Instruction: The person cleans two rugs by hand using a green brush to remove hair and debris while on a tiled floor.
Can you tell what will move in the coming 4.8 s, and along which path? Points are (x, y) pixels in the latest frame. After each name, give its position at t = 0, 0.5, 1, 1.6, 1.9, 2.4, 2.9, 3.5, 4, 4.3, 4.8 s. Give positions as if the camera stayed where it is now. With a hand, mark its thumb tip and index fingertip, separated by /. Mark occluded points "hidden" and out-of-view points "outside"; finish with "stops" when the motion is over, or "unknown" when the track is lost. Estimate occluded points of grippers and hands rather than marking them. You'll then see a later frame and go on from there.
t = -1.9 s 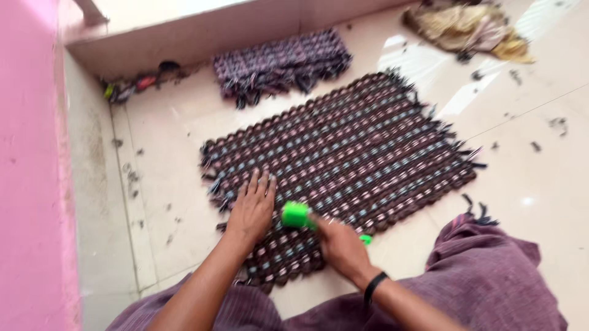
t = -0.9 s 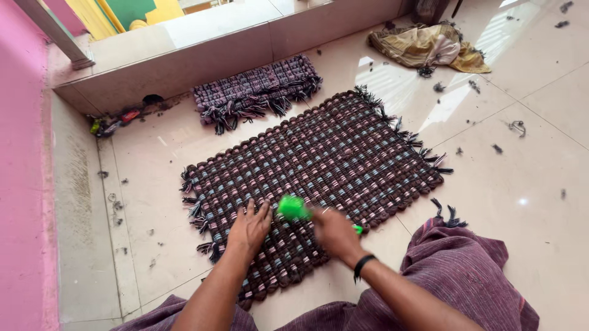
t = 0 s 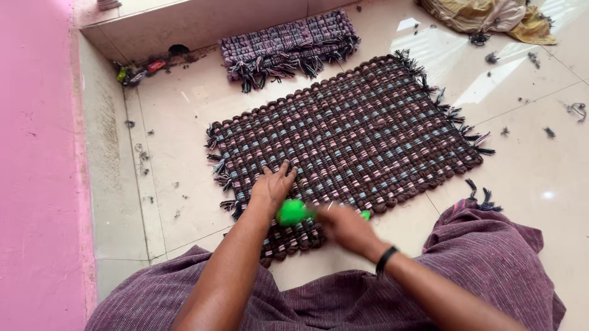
green plastic scrub brush: (310, 213) (313, 193) (314, 176) (326, 175) (284, 219) (333, 199) (308, 190) (349, 212) (339, 225) (360, 221) (481, 160)
left hand: (280, 186)/(294, 167) (269, 203)/(276, 175) (275, 239)/(256, 179) (243, 201)/(257, 183) (243, 198)/(256, 186) (249, 196)/(255, 196) (252, 196)/(263, 189) (254, 198)/(269, 188) (289, 194)/(306, 179) (342, 207)/(344, 168) (486, 131)/(483, 123)
right hand: (325, 217)/(310, 208) (326, 206)/(316, 196) (327, 188)/(314, 176) (325, 191)/(324, 183) (300, 227)/(291, 215) (344, 222)/(332, 209) (313, 203)/(308, 193) (347, 225)/(349, 213) (349, 227)/(345, 237) (367, 222)/(360, 230) (484, 170)/(477, 180)

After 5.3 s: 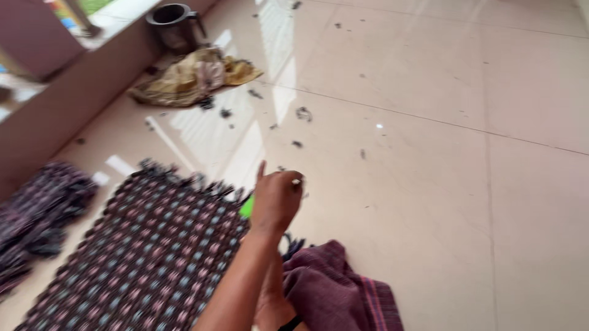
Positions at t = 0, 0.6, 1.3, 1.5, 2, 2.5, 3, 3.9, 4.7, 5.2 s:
green plastic scrub brush: (248, 208) (276, 224) outside outside outside outside (26, 323) (62, 300) outside outside
left hand: (301, 186)/(303, 170) (224, 324)/(218, 304) outside outside outside outside outside outside outside outside
right hand: (257, 234)/(254, 243) (270, 235)/(269, 235) outside outside outside outside outside/(42, 316) (65, 310)/(78, 303) outside outside

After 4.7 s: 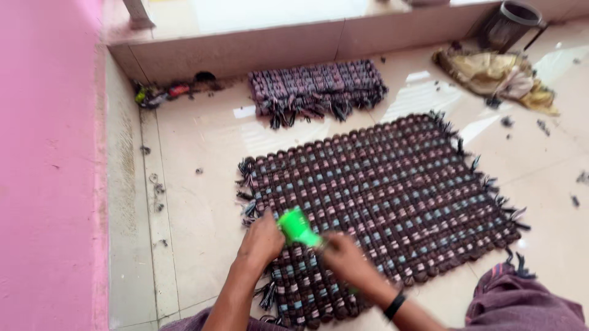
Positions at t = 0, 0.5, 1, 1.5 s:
green plastic scrub brush: (311, 239) (327, 236) (303, 262) (323, 184)
left hand: (272, 230)/(263, 208) (278, 232)/(278, 228) (277, 233)/(272, 232) (280, 229)/(275, 223)
right hand: (326, 247)/(322, 239) (335, 243)/(334, 238) (319, 263)/(320, 257) (333, 200)/(332, 187)

